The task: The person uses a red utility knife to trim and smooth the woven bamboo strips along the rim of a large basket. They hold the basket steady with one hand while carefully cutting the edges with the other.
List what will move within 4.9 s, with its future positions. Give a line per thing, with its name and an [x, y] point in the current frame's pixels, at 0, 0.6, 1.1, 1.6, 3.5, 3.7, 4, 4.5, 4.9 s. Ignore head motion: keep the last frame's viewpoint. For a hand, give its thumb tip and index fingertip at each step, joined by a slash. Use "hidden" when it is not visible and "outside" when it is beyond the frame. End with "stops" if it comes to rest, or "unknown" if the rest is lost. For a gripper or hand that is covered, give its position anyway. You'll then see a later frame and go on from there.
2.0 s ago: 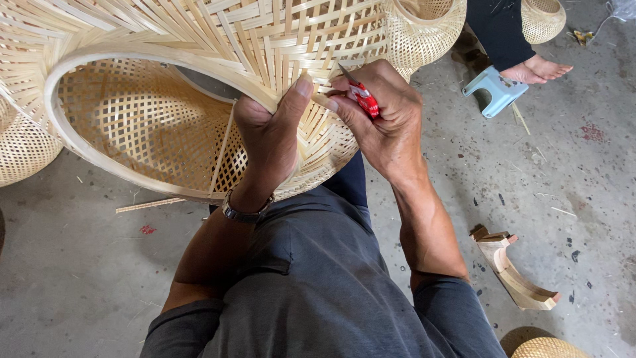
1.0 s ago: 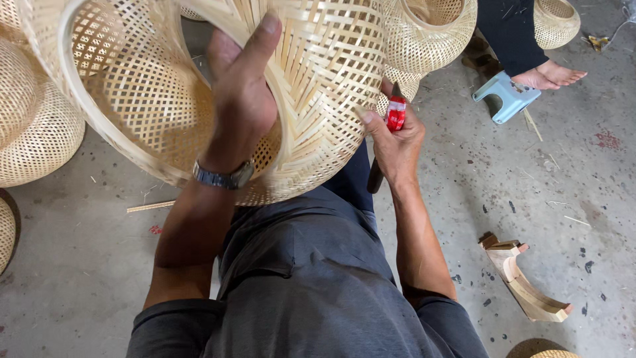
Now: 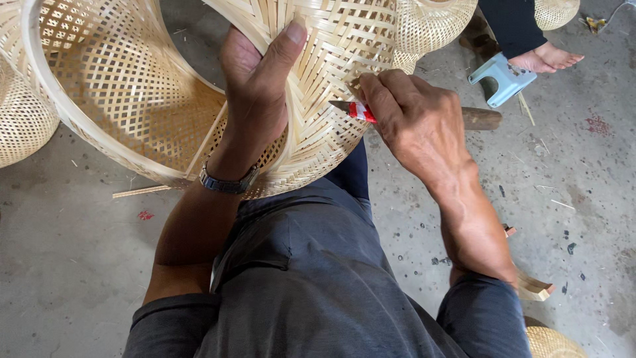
large woven bamboo basket: [204, 65] [207, 63] [210, 62] [204, 61] [225, 48] [223, 51] [223, 56] [210, 64] [207, 65]
knife with red-wrapped blade and dark handle: [407, 115] [400, 117] [399, 114] [381, 123] [375, 99] [373, 101] [373, 108] [357, 129] [357, 126]
right hand: [367, 98]/[368, 75] [363, 118]/[362, 90] [365, 109]/[371, 94] [347, 109]/[348, 96] [353, 73]/[369, 39] [348, 79]/[364, 43] [348, 85]/[369, 50] [346, 117]/[350, 104] [346, 116]/[353, 115]

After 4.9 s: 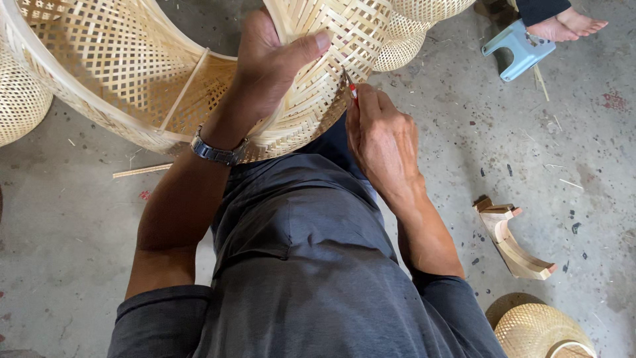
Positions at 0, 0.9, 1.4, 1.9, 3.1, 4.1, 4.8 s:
large woven bamboo basket: [194, 38] [181, 35] [174, 30] [173, 32] [152, 43] [160, 44] [179, 50]
knife with red-wrapped blade and dark handle: [362, 109] [391, 123] [375, 107] [358, 90] [323, 126] [360, 93] [380, 106]
left hand: [325, 40]/[334, 29] [335, 46]/[342, 34] [300, 30]/[309, 13] [300, 34]/[306, 16] [280, 5]/outside [271, 35]/outside [286, 31]/[295, 3]
right hand: [350, 98]/[358, 96] [365, 91]/[372, 83] [340, 91]/[347, 64] [315, 77]/[325, 53] [294, 112]/[295, 52] [329, 68]/[348, 26] [351, 85]/[362, 66]

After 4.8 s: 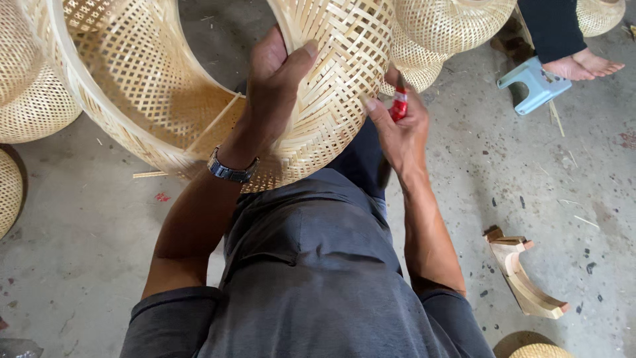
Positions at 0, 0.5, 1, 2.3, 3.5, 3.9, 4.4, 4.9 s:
large woven bamboo basket: [214, 60] [237, 70] [239, 75] [252, 75] [251, 85] [261, 82] stops
knife with red-wrapped blade and dark handle: [395, 123] [397, 114] [399, 109] [396, 120] [419, 170] [418, 167] [413, 165] [400, 173]
left hand: [312, 48]/[322, 25] [332, 64]/[344, 47] [337, 72]/[349, 54] [321, 95]/[344, 87] [312, 109]/[320, 93] [314, 110]/[316, 96] [309, 105]/[323, 95] [312, 108]/[321, 101]
right hand: [368, 102]/[379, 85] [348, 122]/[349, 85] [344, 122]/[341, 86] [347, 130]/[338, 100] [382, 153]/[392, 133] [382, 147]/[389, 128] [377, 146]/[386, 129] [364, 149]/[369, 126]

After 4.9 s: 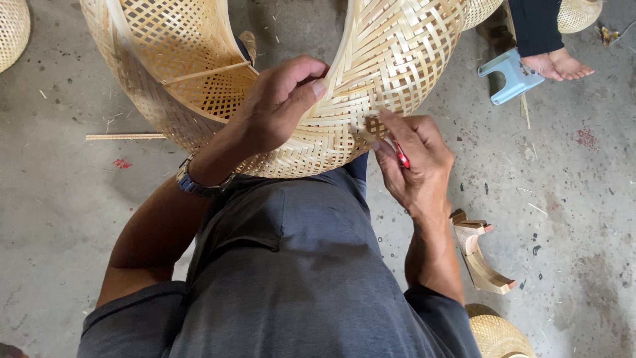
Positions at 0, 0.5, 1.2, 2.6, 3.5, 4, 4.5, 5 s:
large woven bamboo basket: [270, 52] [271, 52] [267, 56] [255, 54] [254, 47] [256, 49] [258, 49] [263, 47]
knife with red-wrapped blade and dark handle: [406, 164] [390, 142] [398, 143] [392, 159] [450, 106] [448, 101] [447, 104] [460, 120]
right hand: [371, 136]/[381, 112] [362, 121]/[355, 89] [366, 116]/[362, 100] [378, 149]/[396, 112] [392, 119]/[417, 73] [390, 114]/[413, 75] [389, 115]/[413, 83] [440, 86]/[460, 63]

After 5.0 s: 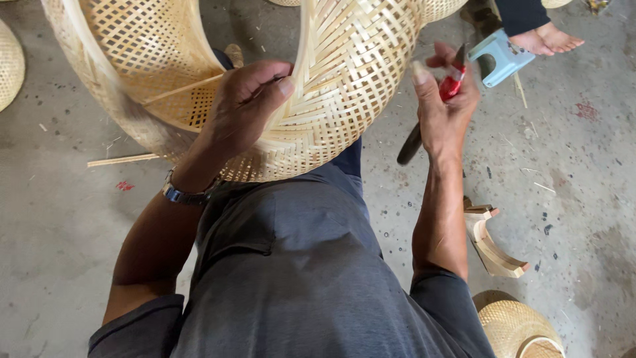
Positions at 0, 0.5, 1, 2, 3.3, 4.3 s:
large woven bamboo basket: [234, 55] [244, 58] [247, 58] [239, 62] [234, 67] [224, 64]
knife with red-wrapped blade and dark handle: [437, 105] [396, 126] [397, 128] [396, 129] [395, 117] [393, 118]
left hand: [289, 82]/[300, 77] [295, 89]/[296, 79] [294, 90]/[276, 95] [311, 93]/[304, 84] [328, 78]/[324, 65] [302, 106]/[270, 47]
right hand: [413, 74]/[431, 50] [373, 110]/[402, 63] [367, 116]/[396, 64] [364, 119]/[397, 61] [368, 104]/[393, 54] [364, 110]/[392, 53]

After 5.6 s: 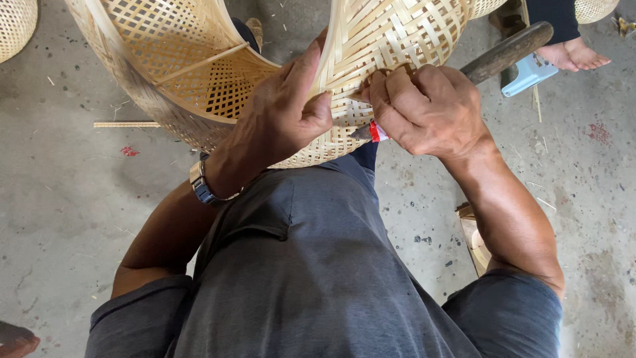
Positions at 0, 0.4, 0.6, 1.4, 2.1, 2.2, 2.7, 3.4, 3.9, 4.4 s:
large woven bamboo basket: [268, 45] [267, 45] [269, 44] [268, 44] [261, 39] [262, 37] [257, 30] [253, 27] [252, 21] [252, 31]
knife with red-wrapped blade and dark handle: [447, 87] [441, 89] [429, 98] [424, 93] [449, 128] [440, 128] [421, 126] [424, 131] [430, 149] [408, 147]
left hand: [326, 97]/[324, 31] [311, 106]/[322, 32] [312, 104]/[319, 37] [311, 104]/[321, 30] [310, 101]/[320, 37] [324, 102]/[325, 38] [328, 87]/[333, 38] [340, 81]/[324, 74] [334, 80]/[325, 75] [343, 91]/[342, 84]
right hand: [379, 90]/[377, 82] [368, 95]/[375, 81] [355, 105]/[361, 84] [365, 105]/[362, 99] [430, 91]/[465, 64] [417, 98]/[455, 63] [406, 97]/[433, 59] [396, 103]/[430, 59] [405, 104]/[412, 103] [381, 113]/[391, 97]

